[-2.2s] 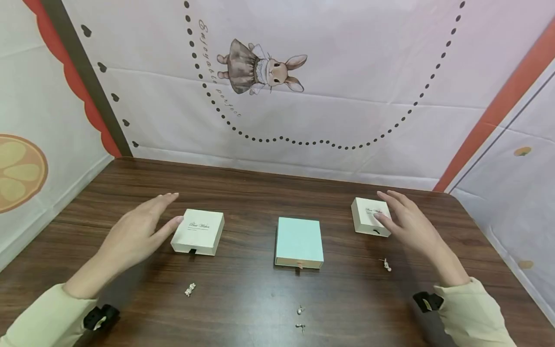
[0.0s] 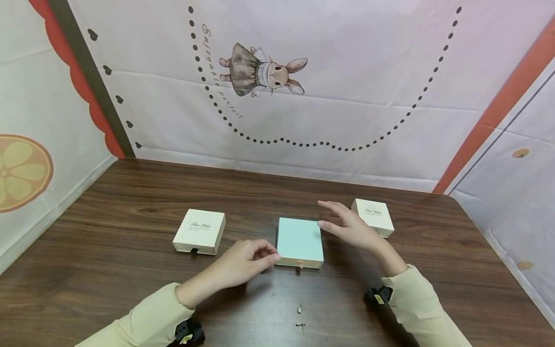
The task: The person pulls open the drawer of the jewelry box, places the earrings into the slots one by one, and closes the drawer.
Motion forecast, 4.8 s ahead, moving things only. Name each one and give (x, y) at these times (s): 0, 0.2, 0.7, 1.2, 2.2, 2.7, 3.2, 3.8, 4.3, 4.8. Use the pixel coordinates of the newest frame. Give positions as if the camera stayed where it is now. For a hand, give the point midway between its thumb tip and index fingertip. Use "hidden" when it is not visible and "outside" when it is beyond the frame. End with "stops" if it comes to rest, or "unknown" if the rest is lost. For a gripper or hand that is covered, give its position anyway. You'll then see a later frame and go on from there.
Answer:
left hand: (276, 259) (279, 262) (284, 268) (286, 274) (293, 275) (297, 276) (296, 275) (292, 274) (293, 279) (293, 282)
right hand: (315, 213) (314, 214) (308, 220) (303, 227) (302, 232) (303, 232) (302, 233) (304, 236) (305, 238) (308, 243)

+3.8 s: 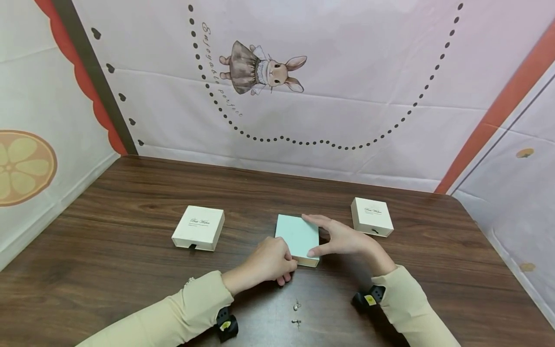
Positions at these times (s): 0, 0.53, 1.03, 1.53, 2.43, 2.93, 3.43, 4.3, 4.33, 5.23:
black-lined drawer of mint jewelry box: (304, 261) (303, 263) (304, 265) (302, 264) (300, 266) (300, 269) stops
left hand: (289, 272) (289, 277) (290, 280) (292, 285) (290, 298) (291, 302) (291, 308) (294, 314) (294, 315) (291, 318)

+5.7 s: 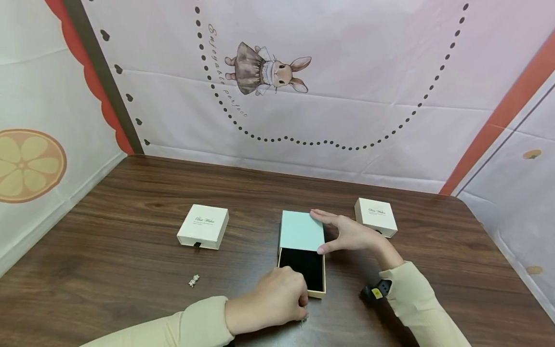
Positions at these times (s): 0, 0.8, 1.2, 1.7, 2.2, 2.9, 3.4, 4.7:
small stud earring: hidden hidden hidden (296, 311) (296, 299) (292, 282) (291, 268) (290, 260)
left hand: (303, 315) (298, 321) (300, 319) (295, 316) (293, 301) (294, 287) (291, 273) (292, 265)

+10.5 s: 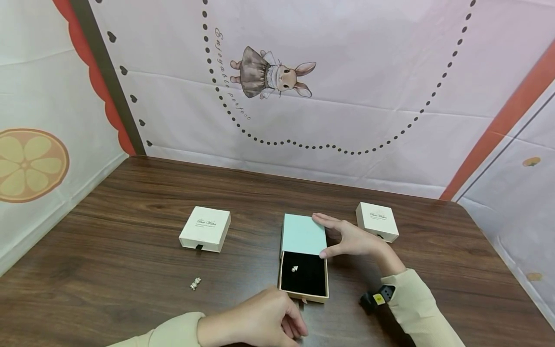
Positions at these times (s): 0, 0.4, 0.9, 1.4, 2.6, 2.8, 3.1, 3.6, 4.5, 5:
small stud earring: (300, 329) (300, 329) (300, 329) (301, 331) (299, 324) (299, 328) (299, 325) (303, 311) (308, 283) (308, 280)
left hand: (300, 346) outside (298, 342) (298, 338) (298, 333) (296, 335) (294, 332) (301, 320) (307, 292) (308, 288)

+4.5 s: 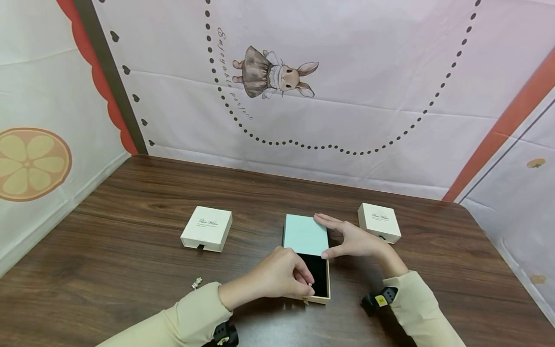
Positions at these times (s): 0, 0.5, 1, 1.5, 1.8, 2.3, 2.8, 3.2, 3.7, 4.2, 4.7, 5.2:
left hand: (309, 293) (309, 289) (309, 288) (311, 285) (313, 285) (311, 282) (312, 286) (313, 281) (312, 281) (311, 283) (311, 285) (306, 281)

